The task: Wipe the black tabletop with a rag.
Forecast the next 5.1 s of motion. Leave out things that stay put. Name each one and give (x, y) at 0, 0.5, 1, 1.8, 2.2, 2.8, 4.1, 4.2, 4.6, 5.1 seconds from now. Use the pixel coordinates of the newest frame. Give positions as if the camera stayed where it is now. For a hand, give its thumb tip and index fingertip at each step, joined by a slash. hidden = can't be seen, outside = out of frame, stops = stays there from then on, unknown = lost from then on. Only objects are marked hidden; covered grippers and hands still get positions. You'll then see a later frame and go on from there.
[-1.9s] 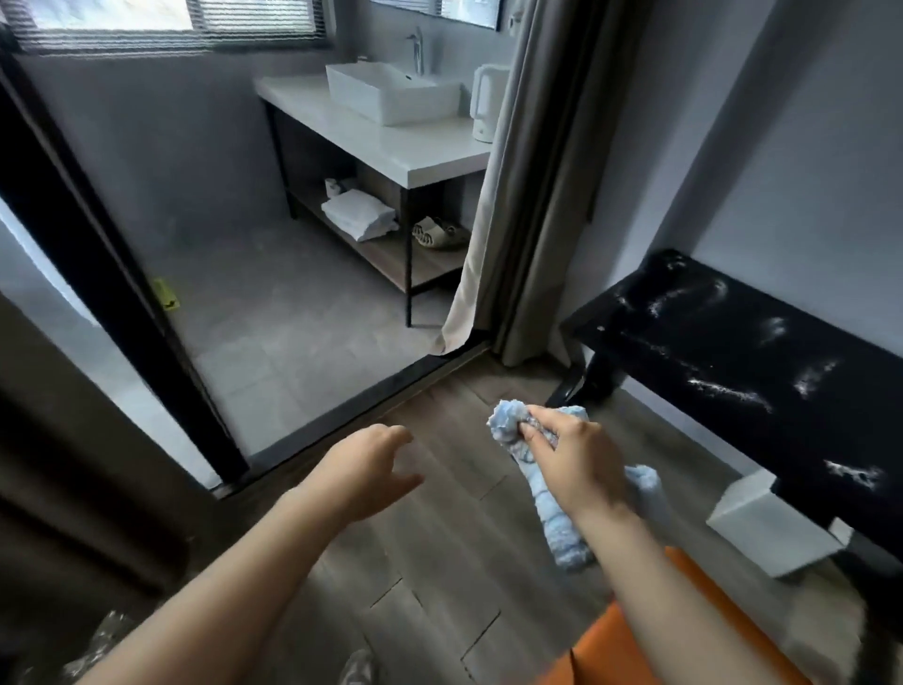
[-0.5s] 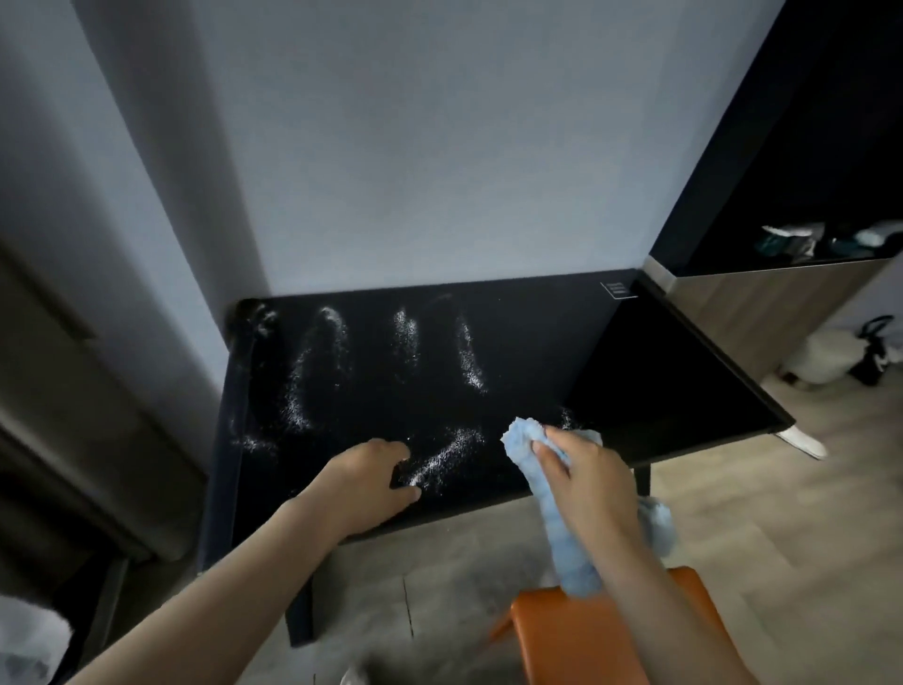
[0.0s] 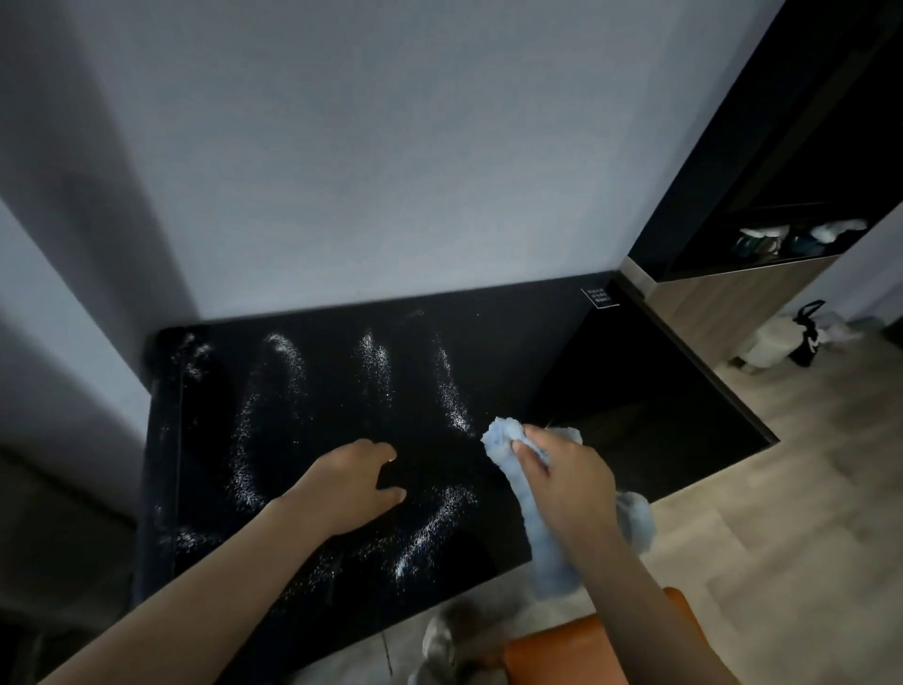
light blue rag: (553, 501) (546, 358) (517, 303) (489, 300) (496, 312) (508, 329) (545, 384) (548, 387) (563, 412) (583, 445)
left hand: (410, 486)/(400, 442) (440, 387)/(419, 367) (447, 370)/(416, 332) (444, 367)/(414, 329) (445, 367)/(415, 330) (444, 368)/(415, 330) (489, 435)/(443, 377) (488, 436)/(443, 378) (488, 436)/(444, 377) (495, 455)/(449, 395)
right hand: (522, 441)/(519, 443) (519, 326)/(515, 325) (497, 280)/(496, 289) (467, 281)/(465, 285) (472, 295)/(471, 293) (484, 314)/(481, 309) (519, 370)/(515, 364) (521, 373)/(517, 368) (537, 396)/(532, 389) (554, 428)/(550, 421)

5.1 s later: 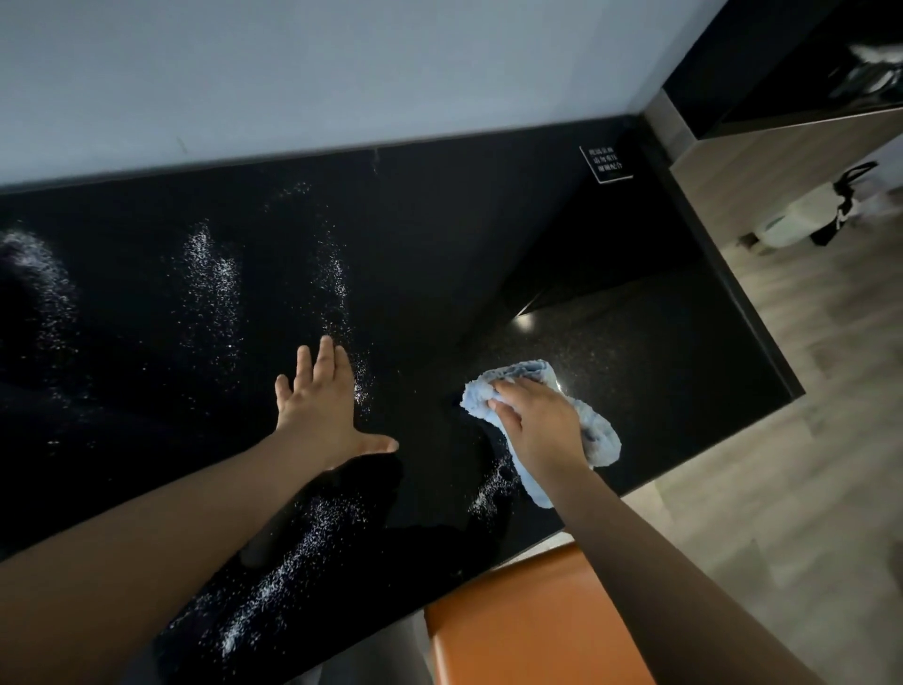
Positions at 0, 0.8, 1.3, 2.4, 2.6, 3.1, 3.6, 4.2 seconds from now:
light blue rag: (538, 427) (566, 523) (589, 608) (464, 273) (439, 216) (399, 148) (398, 162) (419, 209)
left hand: (399, 447)/(337, 343) (393, 493)/(347, 375) (397, 494)/(350, 374) (322, 348)/(283, 282) (312, 325)/(266, 253) stops
right hand: (498, 399)/(494, 385) (531, 482)/(527, 463) (552, 549)/(543, 532) (426, 221)/(423, 219) (401, 169)/(400, 176) (360, 109)/(358, 111) (354, 135)/(360, 139) (374, 185)/(373, 173)

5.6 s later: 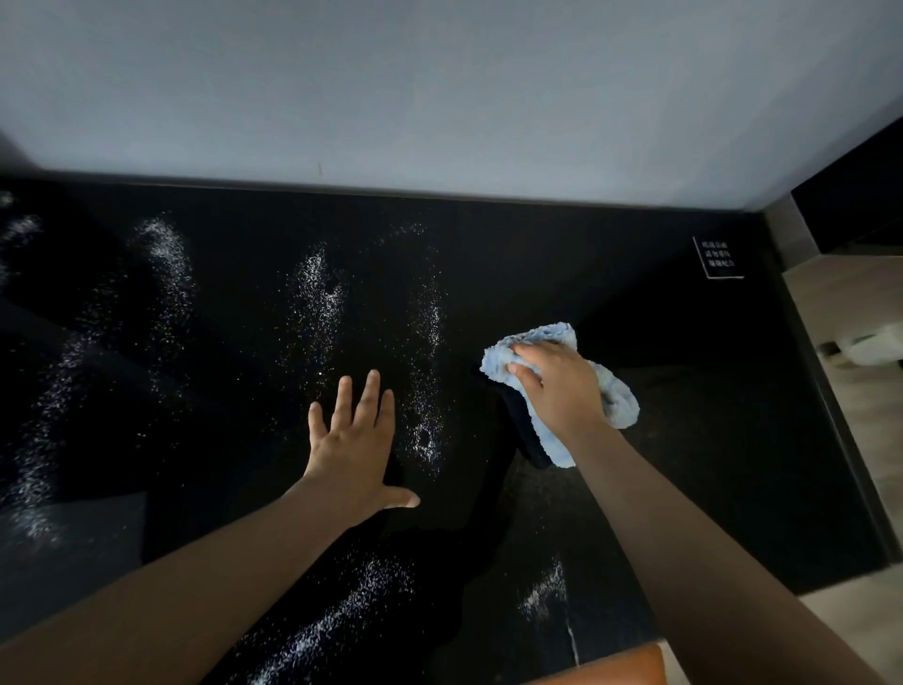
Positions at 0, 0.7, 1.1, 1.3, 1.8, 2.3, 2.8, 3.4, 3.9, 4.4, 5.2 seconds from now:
light blue rag: (555, 390) (577, 480) (586, 529) (594, 567) (609, 660) outside (626, 675) (541, 306) (501, 217) (495, 229) (517, 313)
left hand: (420, 493)/(385, 383) (418, 504)/(386, 389) (421, 588)/(394, 451) (423, 599)/(393, 453) (411, 609)/(394, 454) (413, 610)/(396, 452) (416, 547)/(396, 443) (395, 415)/(369, 319) (387, 425)/(362, 317) stops
right hand: (518, 361)/(515, 344) (534, 449)/(532, 429) (544, 496)/(540, 473) (552, 534)/(546, 507) (567, 614)/(561, 583) outside (597, 605)/(586, 591) (514, 263)/(505, 258) (472, 180)/(471, 183) (456, 196)/(465, 206) (475, 282)/(473, 273)

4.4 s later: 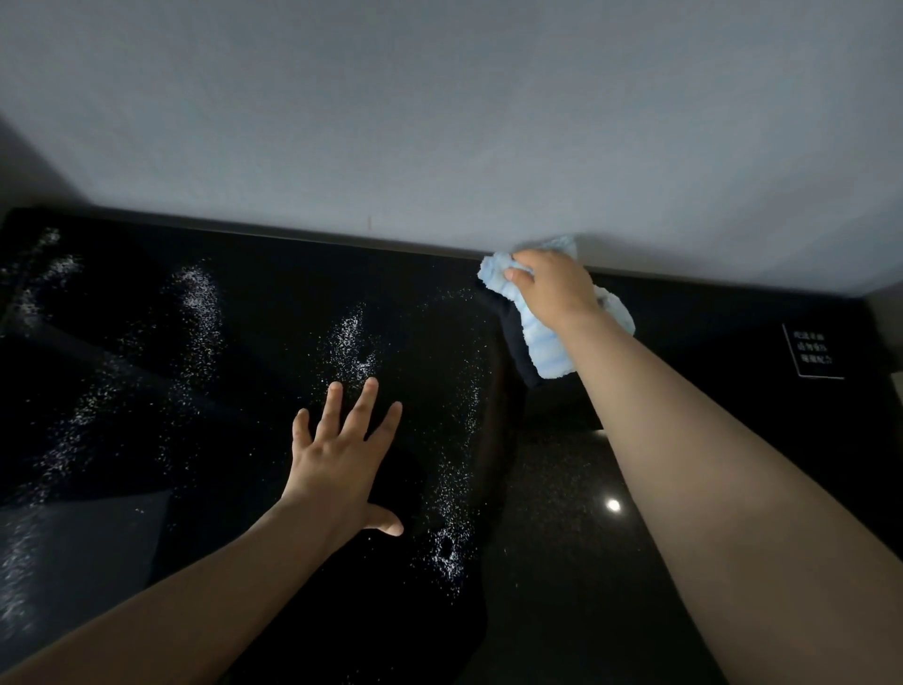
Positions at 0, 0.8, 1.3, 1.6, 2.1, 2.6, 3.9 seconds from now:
light blue rag: (553, 305) (569, 409) (581, 485) (585, 536) (593, 630) outside outside
left hand: (406, 525)/(395, 395) (405, 528)/(396, 394) (404, 530)/(397, 396) (410, 550)/(390, 431) (391, 671)/(386, 514) (385, 674)/(389, 513) (384, 664)/(389, 513)
right hand: (513, 266)/(522, 275) (524, 369)/(523, 354) (530, 446)/(530, 429) (536, 496)/(532, 472) (541, 586)/(535, 553) outside/(541, 683) outside

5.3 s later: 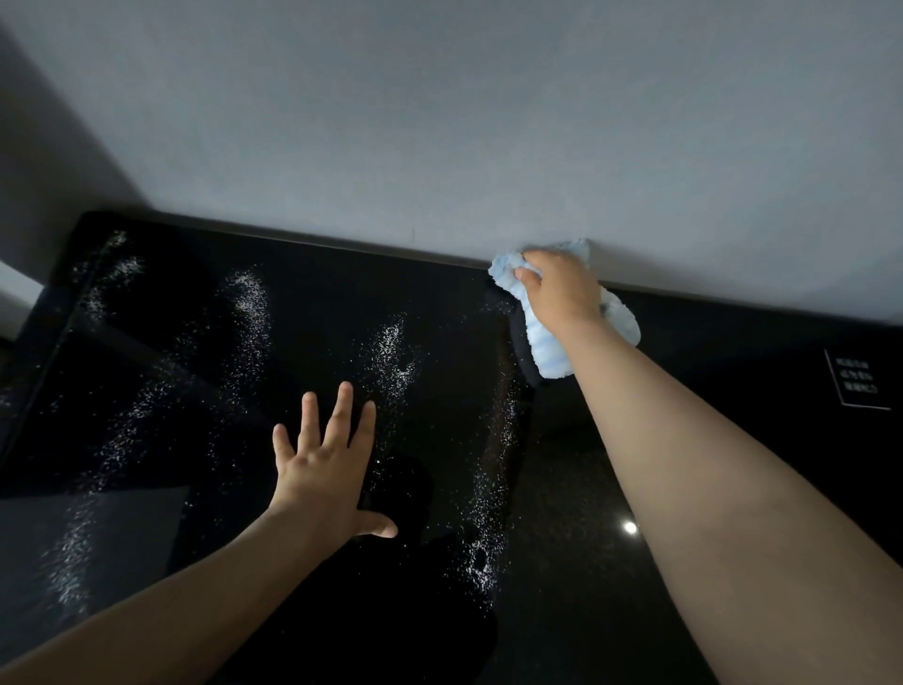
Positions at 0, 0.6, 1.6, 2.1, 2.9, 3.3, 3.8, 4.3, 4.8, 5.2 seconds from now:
light blue rag: (559, 308) (568, 358) (579, 491) (582, 566) outside outside outside outside outside (576, 446)
left hand: (400, 528)/(365, 396) (401, 529)/(368, 397) (400, 531)/(369, 397) (406, 552)/(371, 426) (378, 680)/(347, 519) (378, 679)/(348, 516) (376, 680)/(350, 518) outside/(351, 517) (368, 627)/(333, 514) (367, 537)/(337, 413)
right hand: (526, 264)/(526, 269) (530, 319)/(529, 317) (532, 450)/(528, 430) (530, 520)/(529, 493) outside/(531, 656) outside outside outside (594, 666)/(577, 684) (550, 384)/(545, 393)

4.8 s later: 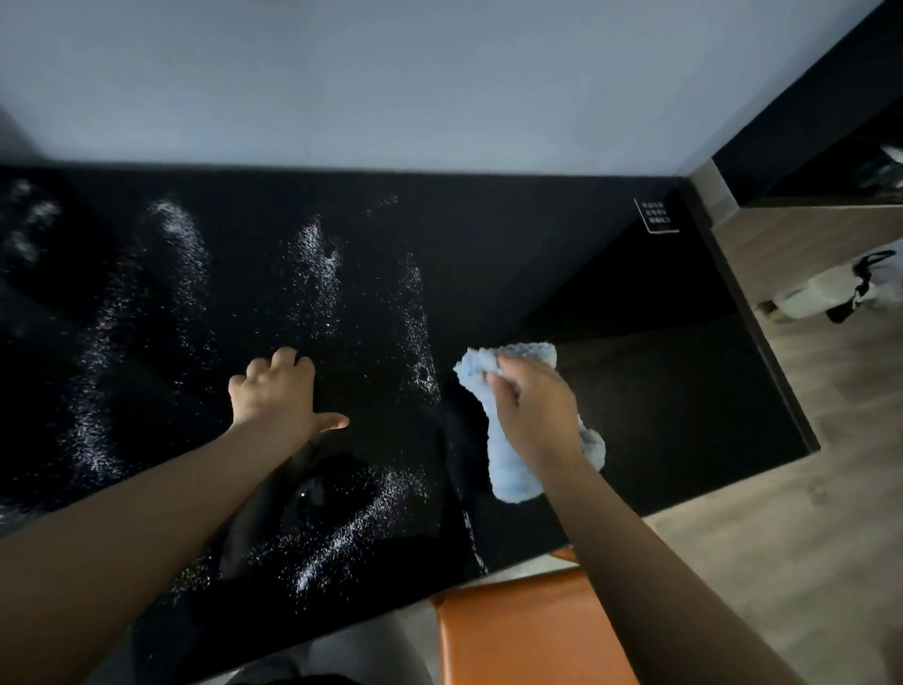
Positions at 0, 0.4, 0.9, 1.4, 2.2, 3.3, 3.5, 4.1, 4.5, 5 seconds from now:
light blue rag: (525, 419) (469, 266) (426, 189) (425, 199) (439, 258) (465, 361) (470, 384) (485, 460) (498, 520) (513, 624)
left hand: (354, 421)/(305, 364) (337, 371)/(287, 292) (335, 380)/(278, 287) (336, 382)/(281, 286) (335, 381)/(284, 290) (341, 411)/(290, 315) (340, 463)/(294, 364) (325, 489)/(286, 381) stops
right hand: (501, 375)/(493, 386) (441, 226)/(440, 237) (397, 151)/(400, 158) (388, 168)/(397, 180) (403, 230)/(405, 232) (422, 339)/(420, 328) (426, 361)/(423, 349) (442, 434)/(440, 416) (459, 491)/(453, 473) (480, 573)/(472, 553)

